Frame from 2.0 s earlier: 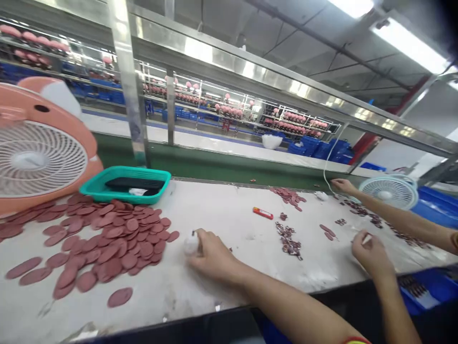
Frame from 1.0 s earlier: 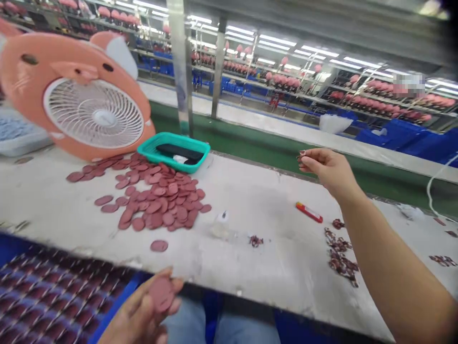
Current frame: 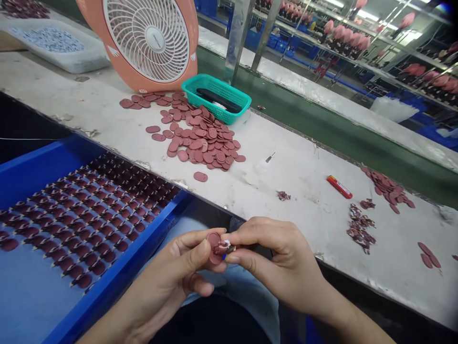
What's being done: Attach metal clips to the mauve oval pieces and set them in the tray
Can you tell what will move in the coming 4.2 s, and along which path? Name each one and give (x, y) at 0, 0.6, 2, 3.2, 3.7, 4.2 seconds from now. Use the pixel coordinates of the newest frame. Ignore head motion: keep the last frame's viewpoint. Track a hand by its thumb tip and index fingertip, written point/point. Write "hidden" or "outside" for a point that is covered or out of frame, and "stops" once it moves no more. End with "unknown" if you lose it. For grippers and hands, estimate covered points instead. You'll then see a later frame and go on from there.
mauve oval piece: (214, 247) (213, 248) (203, 252) (42, 226) outside hidden
small metal clip: (225, 247) (219, 256) (205, 259) (29, 233) outside hidden
left hand: (215, 239)/(223, 236) (217, 242)/(222, 240) (204, 250)/(213, 245) (44, 231)/(44, 231) outside (51, 200)/(41, 190)
right hand: (226, 257)/(220, 245) (224, 263)/(216, 261) (209, 265)/(202, 271) (167, 253)/(158, 259) (214, 230)/(211, 229) (249, 193)/(287, 173)

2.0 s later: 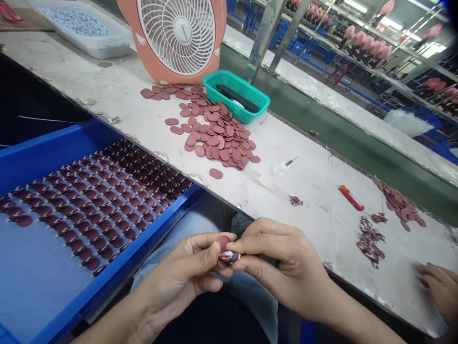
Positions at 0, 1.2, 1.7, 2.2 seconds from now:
mauve oval piece: (224, 248) (64, 206) (7, 233) hidden
small metal clip: (230, 256) (52, 211) outside hidden
left hand: (228, 246)/(232, 242) (66, 211)/(64, 211) outside/(16, 227) (73, 181)/(64, 171)
right hand: (234, 262)/(227, 268) (187, 246)/(179, 250) (228, 227)/(226, 226) (266, 194)/(306, 178)

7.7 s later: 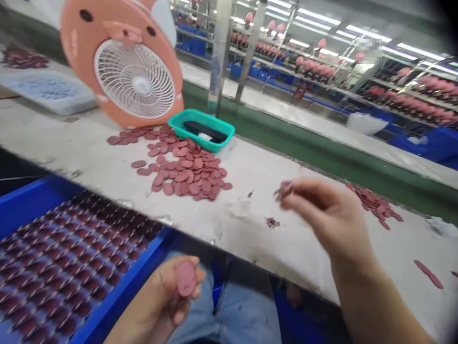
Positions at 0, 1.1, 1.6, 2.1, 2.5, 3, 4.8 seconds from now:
mauve oval piece: hidden (190, 306) (191, 307) (191, 304) (187, 303) (174, 268) hidden
small metal clip: (283, 191) (198, 313) (196, 316) (198, 310) (192, 310) (177, 279) hidden
right hand: (281, 193)/(281, 187) outside outside outside outside (142, 309)/(129, 303) (235, 215)/(246, 202)

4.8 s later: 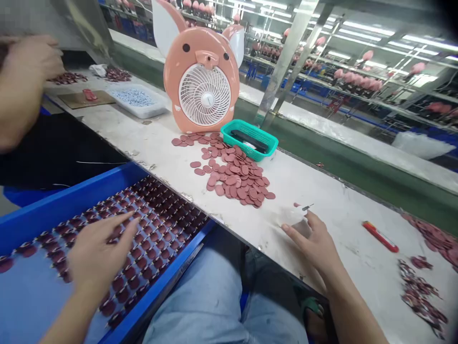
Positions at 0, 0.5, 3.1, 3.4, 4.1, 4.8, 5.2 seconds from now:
clear glue bottle with needle tip: (295, 218) (318, 240) hidden outside outside (362, 328) (299, 221)
left hand: (133, 218)/(134, 213) (216, 179)/(216, 182) (267, 294)/(260, 275) (267, 294)/(259, 276) (266, 295)/(257, 277) unknown
right hand: (284, 223)/(292, 212) (306, 243)/(301, 230) unknown

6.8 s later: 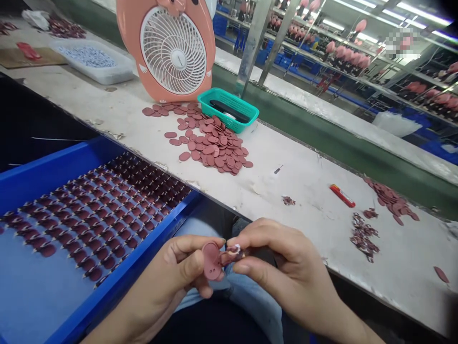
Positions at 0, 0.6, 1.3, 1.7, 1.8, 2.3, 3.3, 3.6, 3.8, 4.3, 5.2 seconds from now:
mauve oval piece: (212, 261) (215, 260) (209, 261) (207, 278) (209, 284) (204, 266) (208, 256) (207, 254) (205, 252) (200, 250) (177, 216)
small metal clip: (233, 252) (227, 259) (218, 266) (215, 275) (214, 278) (209, 294) (208, 259) (206, 261) (204, 259) (198, 255) (184, 223)
left hand: (213, 253)/(222, 250) (218, 246)/(225, 260) (214, 247)/(223, 254) (218, 291)/(221, 267) (226, 304)/(221, 271) (210, 280)/(220, 262) (212, 251)/(211, 256) (209, 250)/(211, 253) (213, 252)/(210, 251) (208, 248)/(207, 249) (180, 225)/(191, 231)
right hand: (235, 263)/(230, 251) (228, 267)/(223, 258) (224, 271)/(216, 265) unknown

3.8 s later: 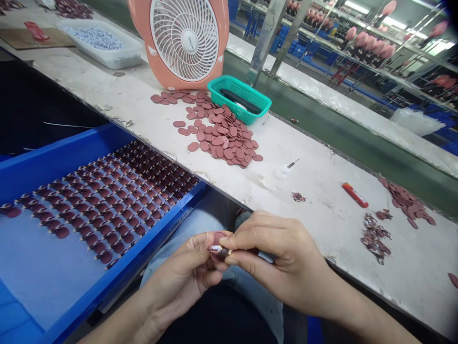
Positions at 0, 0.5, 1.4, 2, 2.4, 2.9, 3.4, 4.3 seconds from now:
clear glue bottle with needle tip: (279, 174) (279, 174) (279, 174) (279, 174) (279, 174) (279, 174) (279, 174) (259, 207)
mauve oval piece: (220, 244) (215, 241) (194, 205) (174, 199) (39, 243) (54, 241) (60, 237) (83, 223)
small metal clip: (220, 250) (214, 247) (194, 211) (162, 213) (25, 244) (40, 243) (48, 238) (76, 219)
left hand: (224, 243)/(220, 243) (220, 240)/(217, 241) (190, 215)/(200, 221) (189, 212)/(187, 216) (49, 234)/(49, 244) (56, 231)/(60, 241) (146, 193)/(147, 182) (223, 207)/(227, 205)
right hand: (228, 256)/(220, 255) (224, 253)/(218, 253) (218, 219)/(209, 213) (202, 232)/(191, 230) unknown

